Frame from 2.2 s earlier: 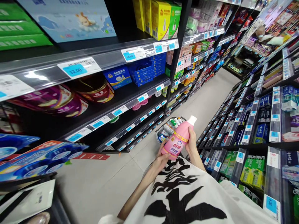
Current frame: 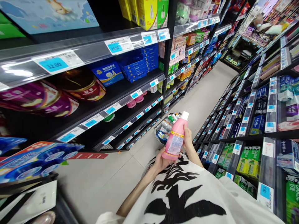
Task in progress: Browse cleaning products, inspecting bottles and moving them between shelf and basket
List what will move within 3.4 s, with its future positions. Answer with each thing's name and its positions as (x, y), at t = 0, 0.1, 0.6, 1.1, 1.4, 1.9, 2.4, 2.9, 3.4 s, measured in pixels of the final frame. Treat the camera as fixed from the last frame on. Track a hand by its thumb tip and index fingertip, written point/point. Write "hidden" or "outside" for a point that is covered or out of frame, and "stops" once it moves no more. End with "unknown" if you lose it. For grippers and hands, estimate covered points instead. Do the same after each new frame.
pink bottle with white cap: (176, 138) (175, 138) (173, 137) (170, 137) (171, 136) (172, 138) (173, 139) (174, 140) (175, 141)
left hand: (165, 146)/(179, 148) (164, 145)/(178, 148) (162, 144)/(176, 148) (174, 153)/(166, 137) (175, 154)/(165, 138) (176, 155)/(167, 139) (176, 157)/(167, 140) (177, 157)/(168, 141) (177, 158)/(169, 142)
right hand: (184, 124)/(181, 129) (185, 124)/(181, 130) (185, 122)/(180, 127) (165, 135)/(168, 126) (168, 135)/(168, 128) (169, 136)/(170, 130) (170, 137)/(170, 130) (171, 138)/(171, 131) (172, 138)/(173, 132)

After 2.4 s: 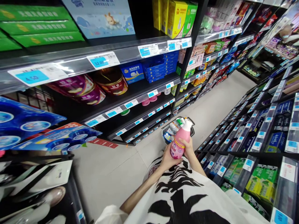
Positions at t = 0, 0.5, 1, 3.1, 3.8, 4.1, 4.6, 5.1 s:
pink bottle with white cap: (181, 141) (181, 142) (182, 143) (180, 140) (182, 141) (176, 143) (173, 144) (179, 145)
left hand: (181, 159)/(174, 141) (182, 161)/(175, 142) (182, 162)/(176, 143) (179, 155)/(172, 141) (178, 157)/(174, 142) (178, 155)/(173, 143) (173, 153)/(173, 139) unknown
right hand: (178, 139)/(179, 132) (179, 139)/(179, 133) (180, 140)/(181, 134) (184, 135)/(177, 135) (185, 139)/(180, 136) (173, 148)/(173, 139) (171, 152)/(173, 138) (181, 153)/(179, 136)

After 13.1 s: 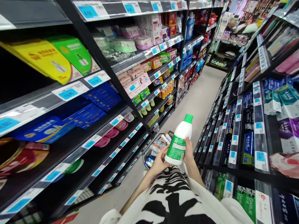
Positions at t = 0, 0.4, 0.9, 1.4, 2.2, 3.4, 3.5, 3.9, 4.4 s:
white and green bottle with green cap: (179, 141) (180, 141) (179, 142) (179, 150) (177, 149) (178, 146) (177, 146) (177, 150) (179, 152)
left hand: (173, 165)/(170, 143) (173, 164)/(170, 144) (172, 165)/(169, 145) (161, 156)/(171, 156) (163, 155)/(174, 157) (166, 161)/(172, 154) (166, 161)/(172, 155) (164, 162)/(171, 155) (173, 172)/(173, 156)
right hand: (186, 136)/(179, 137) (180, 140)/(180, 139) (180, 140)/(180, 139) (198, 138)/(185, 132) (186, 138)/(183, 135) (180, 139)/(181, 133) (180, 140)/(180, 133) (185, 138)/(180, 135) (186, 143)/(183, 137)

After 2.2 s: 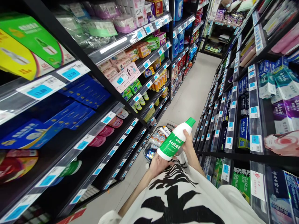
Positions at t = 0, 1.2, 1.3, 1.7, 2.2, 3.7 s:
white and green bottle with green cap: (175, 141) (175, 137) (175, 138) (175, 141) (177, 144) (135, 163)
left hand: (161, 148)/(172, 149) (165, 153)/(171, 146) (165, 154)/(171, 147) (163, 154)/(169, 147) (172, 163)/(172, 148) (136, 168)/(132, 161)
right hand: (183, 129)/(179, 126) (177, 131)/(178, 124) (177, 131)/(177, 125) (182, 129)/(177, 127) (184, 134)/(180, 129) (143, 162)/(142, 155)

